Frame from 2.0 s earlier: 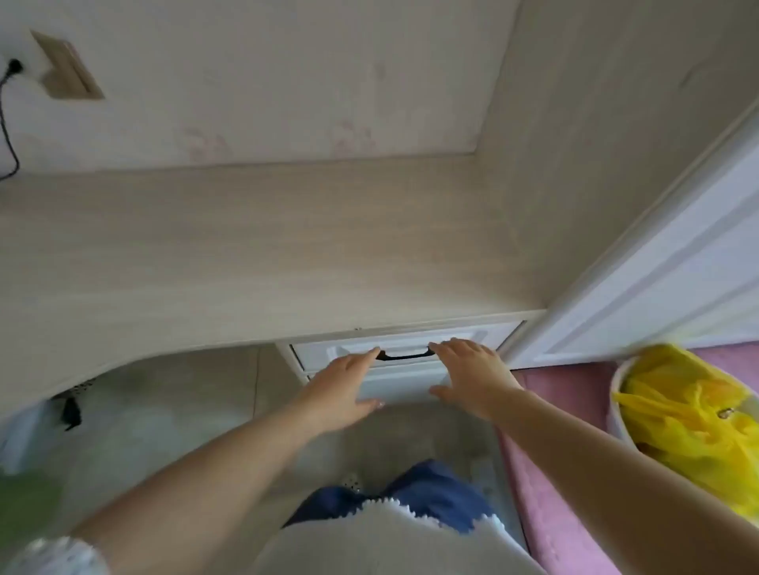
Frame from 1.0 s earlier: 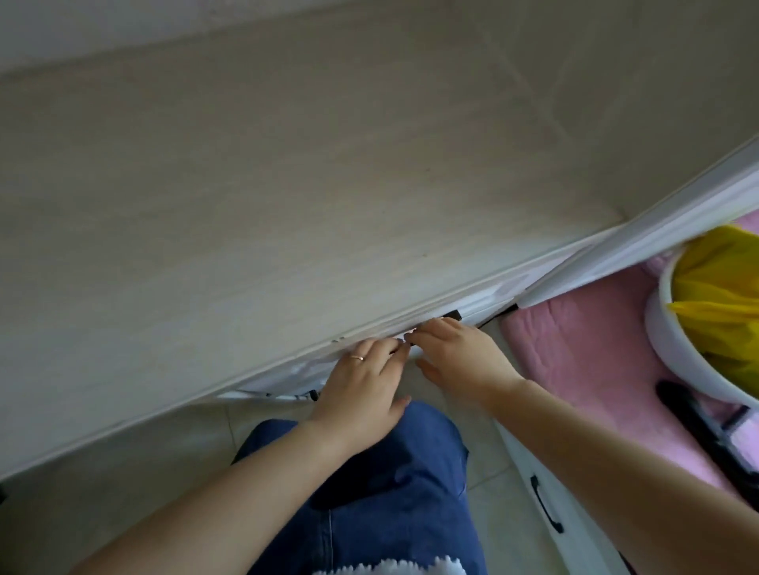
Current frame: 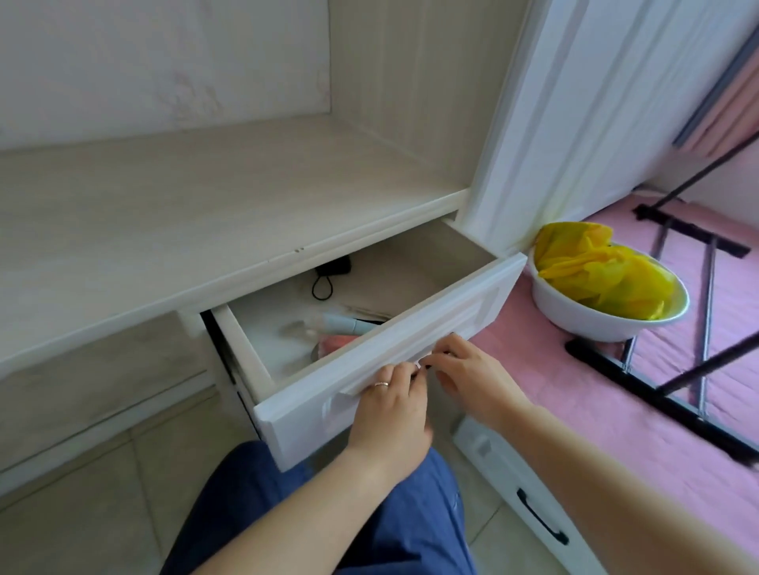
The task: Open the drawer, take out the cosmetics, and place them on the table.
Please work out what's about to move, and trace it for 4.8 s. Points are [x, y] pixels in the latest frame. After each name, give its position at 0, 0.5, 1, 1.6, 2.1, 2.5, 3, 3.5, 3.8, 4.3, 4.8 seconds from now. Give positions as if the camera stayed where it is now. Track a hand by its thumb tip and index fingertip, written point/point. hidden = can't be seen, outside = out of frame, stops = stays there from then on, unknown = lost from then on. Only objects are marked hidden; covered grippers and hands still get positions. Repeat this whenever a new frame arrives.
white drawer with black handle: [379, 332] [394, 358] [401, 363] [395, 375] stops
light blue cosmetic bottle: [339, 325] [339, 325] [339, 325] [339, 325] [339, 325] [396, 379] [400, 383] [384, 356] [330, 288] outside outside
black makeup brush: hidden hidden hidden [424, 373] [424, 373] [424, 373] [427, 373] [423, 326] [393, 254] [79, 169] outside
left hand: [422, 428]/[420, 374] [462, 468]/[461, 401] [490, 472]/[495, 421] [413, 440]/[412, 426] [407, 407]/[402, 385] [373, 366]/[388, 355] [373, 367]/[379, 366] [365, 360]/[366, 349] [327, 312]/[328, 286] outside outside
right hand: [441, 375]/[422, 364] [480, 421]/[459, 404] [485, 402]/[474, 362] [480, 411]/[460, 369] [489, 378]/[464, 353] [426, 344]/[415, 353] [423, 364]/[428, 363] [435, 332]/[443, 338] [394, 261]/[392, 255] [86, 162]/[92, 138] outside

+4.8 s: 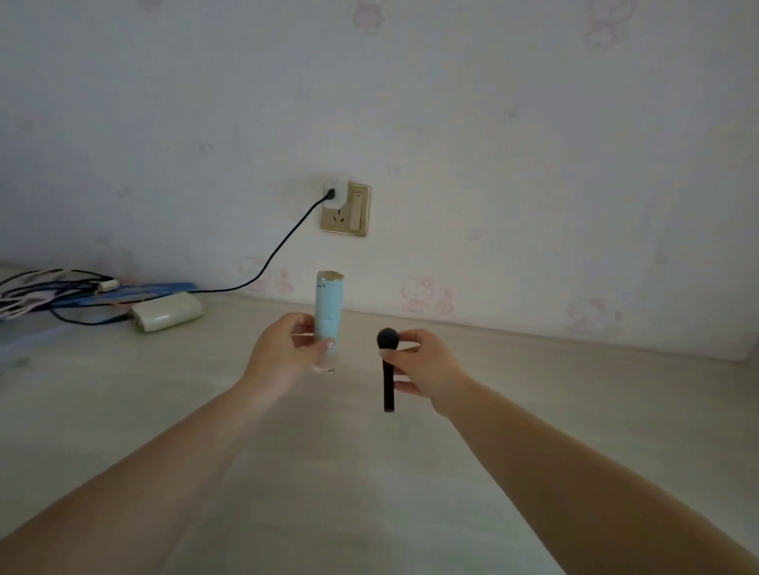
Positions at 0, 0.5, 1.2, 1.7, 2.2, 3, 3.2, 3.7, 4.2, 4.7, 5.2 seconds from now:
black makeup brush: [388, 369] [355, 361] [347, 351] stops
pink lip gloss tube: outside outside outside outside outside outside outside outside [551, 413] [394, 353] [395, 353]
gold eyebrow pencil: outside outside outside outside outside outside outside outside [626, 466] [436, 367] [417, 368]
left hand: [332, 344]/[322, 327] [322, 339]/[311, 325] [324, 344]/[319, 328] outside outside outside outside outside [534, 423]/[541, 405] [395, 363]/[390, 352] [390, 358]/[390, 346]
right hand: [381, 351]/[392, 339] [347, 345]/[366, 336] [367, 339]/[369, 340] outside outside outside outside outside [571, 411]/[584, 421] [429, 350]/[431, 358] [410, 352]/[413, 368]

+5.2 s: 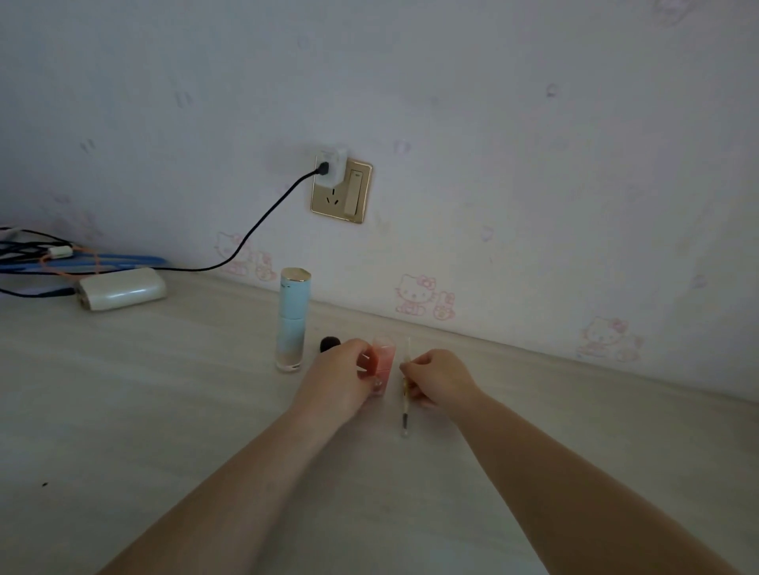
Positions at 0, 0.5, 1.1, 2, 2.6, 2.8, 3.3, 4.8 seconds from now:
gold eyebrow pencil: [406, 389] [404, 393] hidden hidden hidden hidden hidden [391, 382]
round white powder compact: outside outside outside outside outside outside outside [472, 403]
thin eyeshadow brush: hidden hidden hidden hidden outside outside hidden [528, 418]
left hand: [375, 371]/[377, 355] [377, 372]/[372, 343] [545, 443]/[554, 429] unknown
right hand: [399, 364]/[401, 383] [397, 366]/[404, 386] [562, 400]/[561, 401] outside outside outside outside [526, 444]/[512, 403]

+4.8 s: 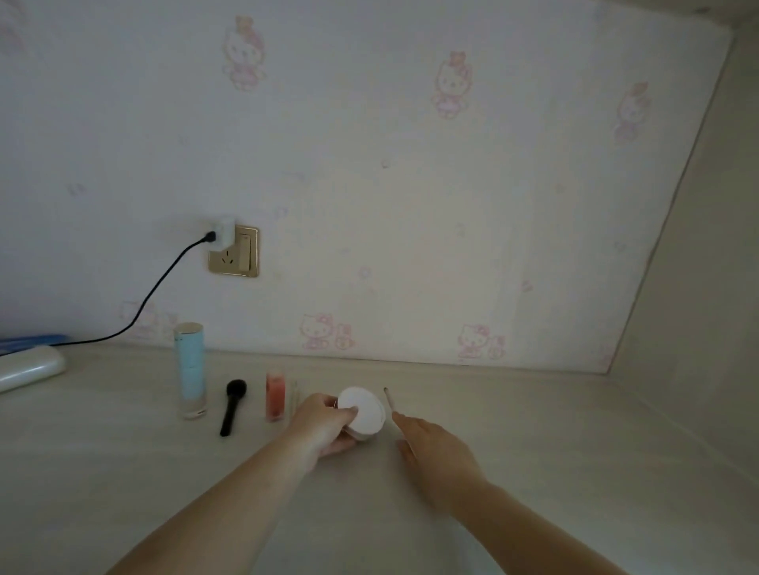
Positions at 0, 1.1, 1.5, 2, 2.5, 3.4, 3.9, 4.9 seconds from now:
round white powder compact: [361, 413] [351, 402] [353, 400] [347, 402] stops
thin eyeshadow brush: [395, 413] [373, 407] stops
left hand: [356, 411]/[348, 407] [369, 409]/[339, 392] [370, 404]/[350, 373] outside unknown
right hand: [399, 435]/[391, 406] [375, 423]/[379, 399] [397, 420]/[395, 401] outside unknown

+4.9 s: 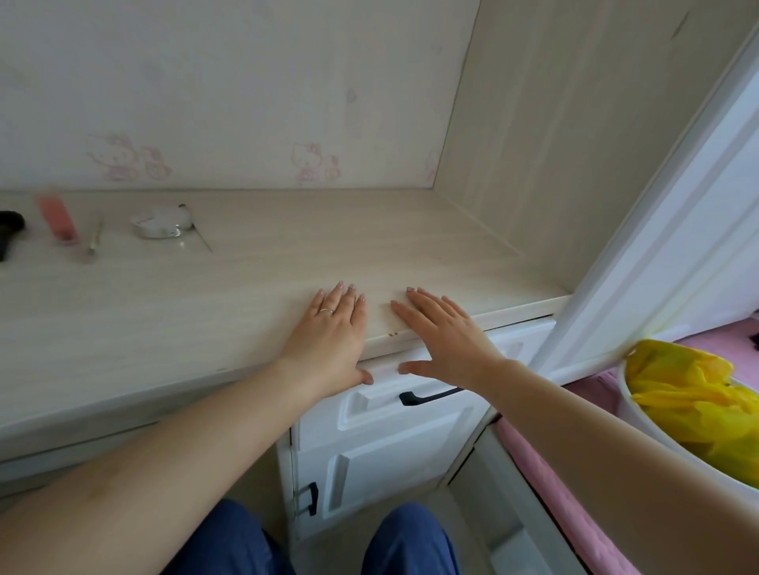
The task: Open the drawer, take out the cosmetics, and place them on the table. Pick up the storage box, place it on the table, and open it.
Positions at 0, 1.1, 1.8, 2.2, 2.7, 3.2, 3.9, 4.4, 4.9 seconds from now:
white drawer with black handle: [427, 382] [420, 363] [420, 363] [420, 363] [420, 363] hidden hidden hidden hidden
left hand: [380, 370]/[364, 282] [364, 291]/[360, 260] [286, 147]/[278, 136] [216, 34]/[190, 8] [349, 65]/outside unknown
right hand: [395, 366]/[394, 296] [382, 275]/[382, 247] [315, 147]/[306, 116] [267, 57]/[248, 26] [359, 36]/outside unknown

